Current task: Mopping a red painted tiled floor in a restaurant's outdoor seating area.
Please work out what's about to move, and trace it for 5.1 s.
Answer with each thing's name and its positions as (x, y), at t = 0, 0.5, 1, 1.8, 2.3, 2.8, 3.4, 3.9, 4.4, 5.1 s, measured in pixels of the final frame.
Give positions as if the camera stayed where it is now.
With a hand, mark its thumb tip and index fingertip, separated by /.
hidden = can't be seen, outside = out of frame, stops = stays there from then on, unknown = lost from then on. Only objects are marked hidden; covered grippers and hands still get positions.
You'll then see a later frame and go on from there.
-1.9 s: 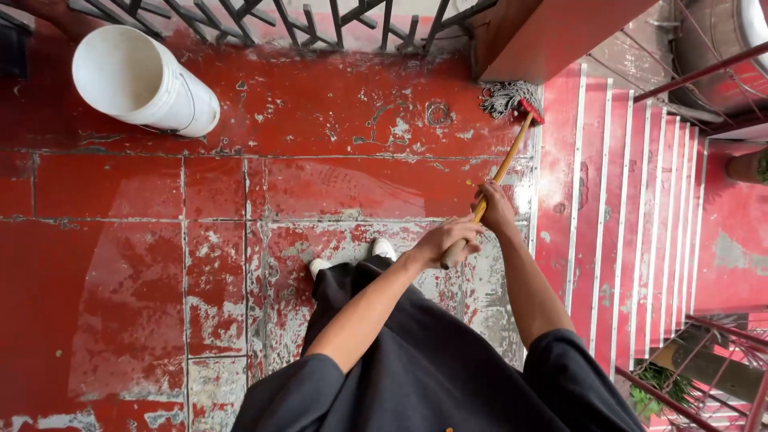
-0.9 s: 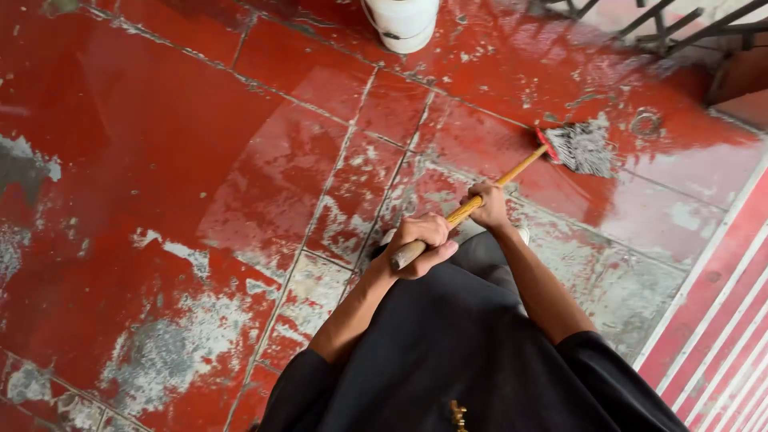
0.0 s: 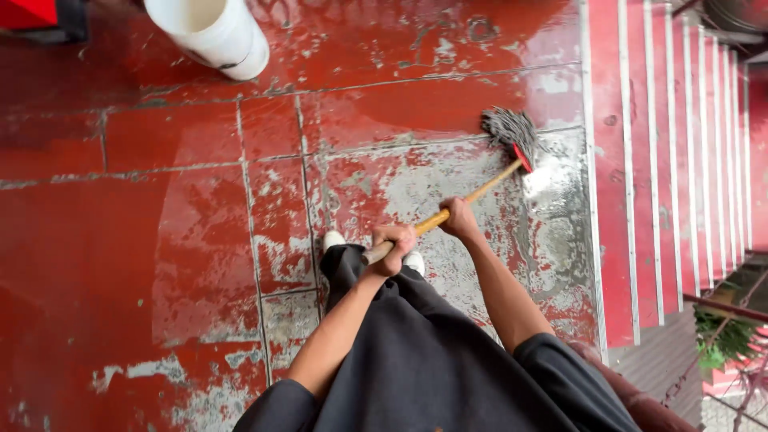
string mop with wooden handle: (480, 192) (474, 204) (173, 213) (124, 236) (368, 206) (361, 231) (16, 336) outside (23, 395) (310, 327)
left hand: (413, 239)/(402, 248) (425, 265)/(415, 274) (106, 328)/(97, 346) (9, 357)/(20, 377) (299, 262)/(294, 268) (288, 309)/(279, 311) outside outside outside (219, 413)/(222, 411)
right hand: (437, 214)/(442, 211) (444, 219)/(451, 223) (204, 245)/(211, 239) (138, 278)/(136, 271) (358, 219)/(364, 219) (360, 244)/(370, 245) (88, 347)/(95, 336) outside/(2, 422) (75, 410)/(87, 399) (303, 327)/(315, 326)

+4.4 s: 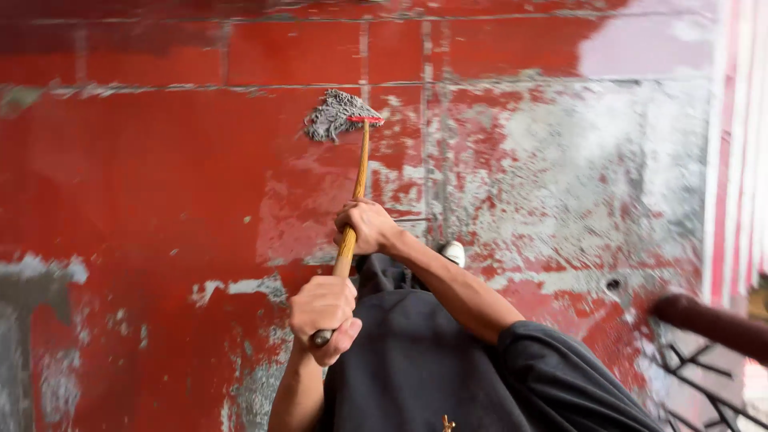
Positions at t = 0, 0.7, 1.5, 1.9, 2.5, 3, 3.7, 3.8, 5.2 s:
string mop with wooden handle: (359, 190) (600, 170) (253, 289) (203, 336) (468, 299) (580, 336) (450, 293) (452, 283) outside
left hand: (357, 321)/(341, 324) (563, 219)/(541, 229) outside outside outside/(398, 425) (530, 419)/(510, 419) (416, 365)/(410, 358) (437, 331)/(435, 323) outside
right hand: (343, 242)/(350, 235) (538, 196)/(550, 196) (274, 304)/(289, 296) (239, 343)/(242, 337) (426, 301)/(432, 298) (523, 314)/(528, 321) (432, 269)/(438, 268) (434, 270)/(442, 269) (376, 5)/(375, 16)

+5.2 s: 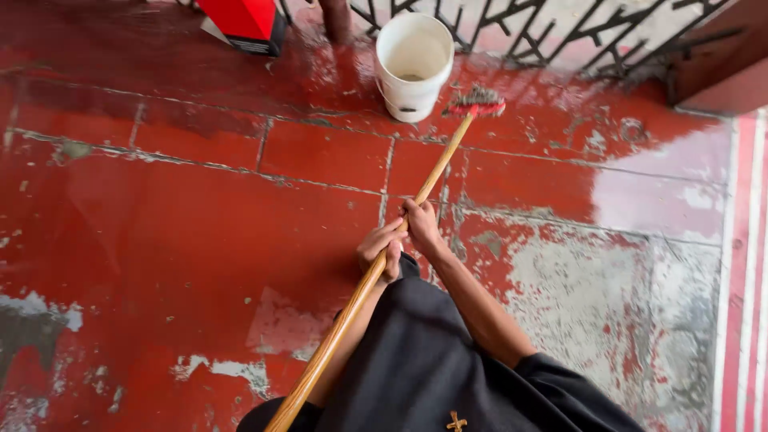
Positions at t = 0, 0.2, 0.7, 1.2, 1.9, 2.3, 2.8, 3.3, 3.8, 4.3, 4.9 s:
string mop with wooden handle: (425, 192) (388, 128) (393, 75) outside outside outside outside outside outside outside outside
left hand: (396, 241)/(401, 232) (359, 167)/(366, 158) (388, 73)/(389, 73) outside outside outside outside outside/(410, 0) (423, 4)/(411, 5) outside outside
right hand: (407, 198)/(405, 206) (375, 141)/(375, 147) (387, 101)/(384, 90) (417, 27)/(417, 28) (391, 7)/(395, 8) outside (384, 9)/(386, 13) (393, 15)/(398, 22) (397, 19)/(402, 27) (392, 4)/(401, 17) (395, 4)/(400, 11)

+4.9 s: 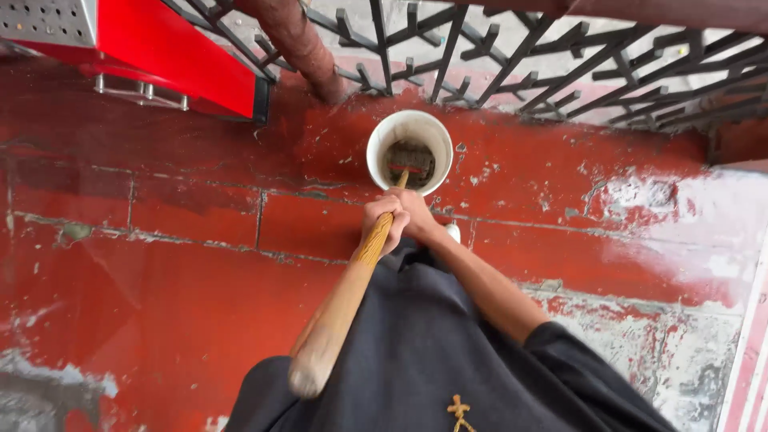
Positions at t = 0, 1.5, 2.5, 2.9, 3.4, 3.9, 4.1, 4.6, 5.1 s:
string mop with wooden handle: (397, 193) (398, 202) (390, 203) (416, 198) (414, 207) (405, 209) (417, 201) (421, 208) (413, 208)
left hand: (404, 213)/(395, 221) (401, 266)/(381, 275) (416, 237)/(395, 226) (419, 224)/(419, 225) (420, 237)/(417, 237) (415, 243)/(411, 246) (428, 240)/(422, 245) (426, 237)/(423, 243) (417, 238)/(415, 239)
right hand: (381, 203)/(389, 201) (400, 200)/(396, 180) (386, 201)/(383, 207) (409, 188)/(409, 199) (409, 206)/(405, 210) (402, 215)/(401, 214) (412, 206)/(413, 208) (415, 204)/(416, 213) (406, 205)/(406, 211)

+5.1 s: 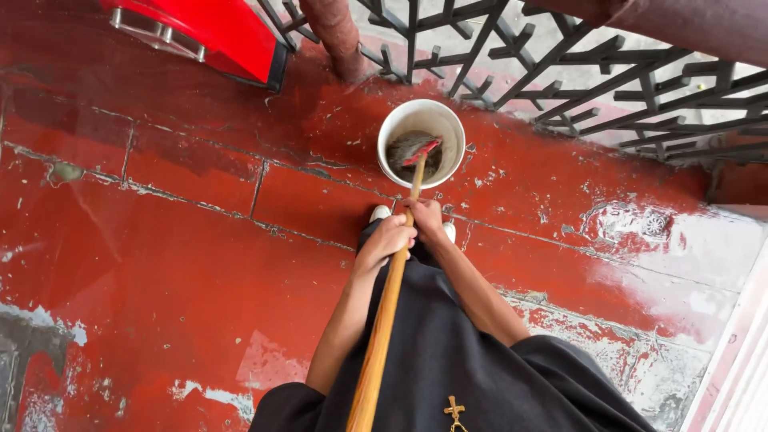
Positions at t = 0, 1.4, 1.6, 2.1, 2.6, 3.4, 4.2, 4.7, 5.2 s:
string mop with wooden handle: (413, 202) (379, 244) (351, 260) (407, 345) outside outside outside outside outside
left hand: (413, 231)/(411, 231) (339, 299)/(360, 284) (291, 324)/(314, 286) (300, 401)/(301, 400) outside outside outside outside outside
right hand: (406, 198)/(405, 205) (382, 221)/(372, 221) (352, 239)/(356, 239) (390, 313)/(396, 311) outside outside outside outside outside

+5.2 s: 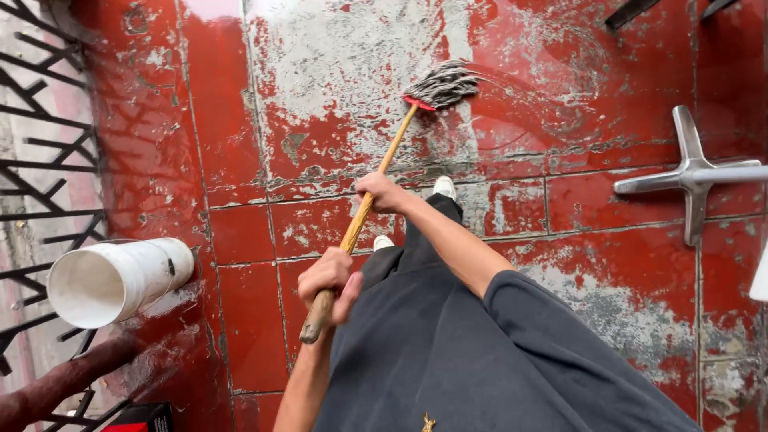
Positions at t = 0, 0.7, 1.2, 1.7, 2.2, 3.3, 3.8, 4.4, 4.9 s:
string mop with wooden handle: (380, 170) (393, 186) (575, 129) (585, 104) (411, 99) outside outside (472, 38) (587, 33)
left hand: (363, 271)/(348, 287) (369, 289)/(359, 301) (548, 177)/(529, 180) (562, 175)/(555, 176) (435, 197)/(422, 205) (589, 14)/(577, 21) (541, 47)/(536, 49) (574, 93)/(564, 109) (600, 25)/(564, 59)
right hand: (355, 204)/(364, 199) (365, 235)/(371, 230) (516, 159)/(520, 161) (533, 128)/(537, 134) (388, 158)/(390, 149) (539, 14)/(544, 26) (473, 38)/(477, 42) (448, 107)/(454, 104) (513, 97)/(518, 95)

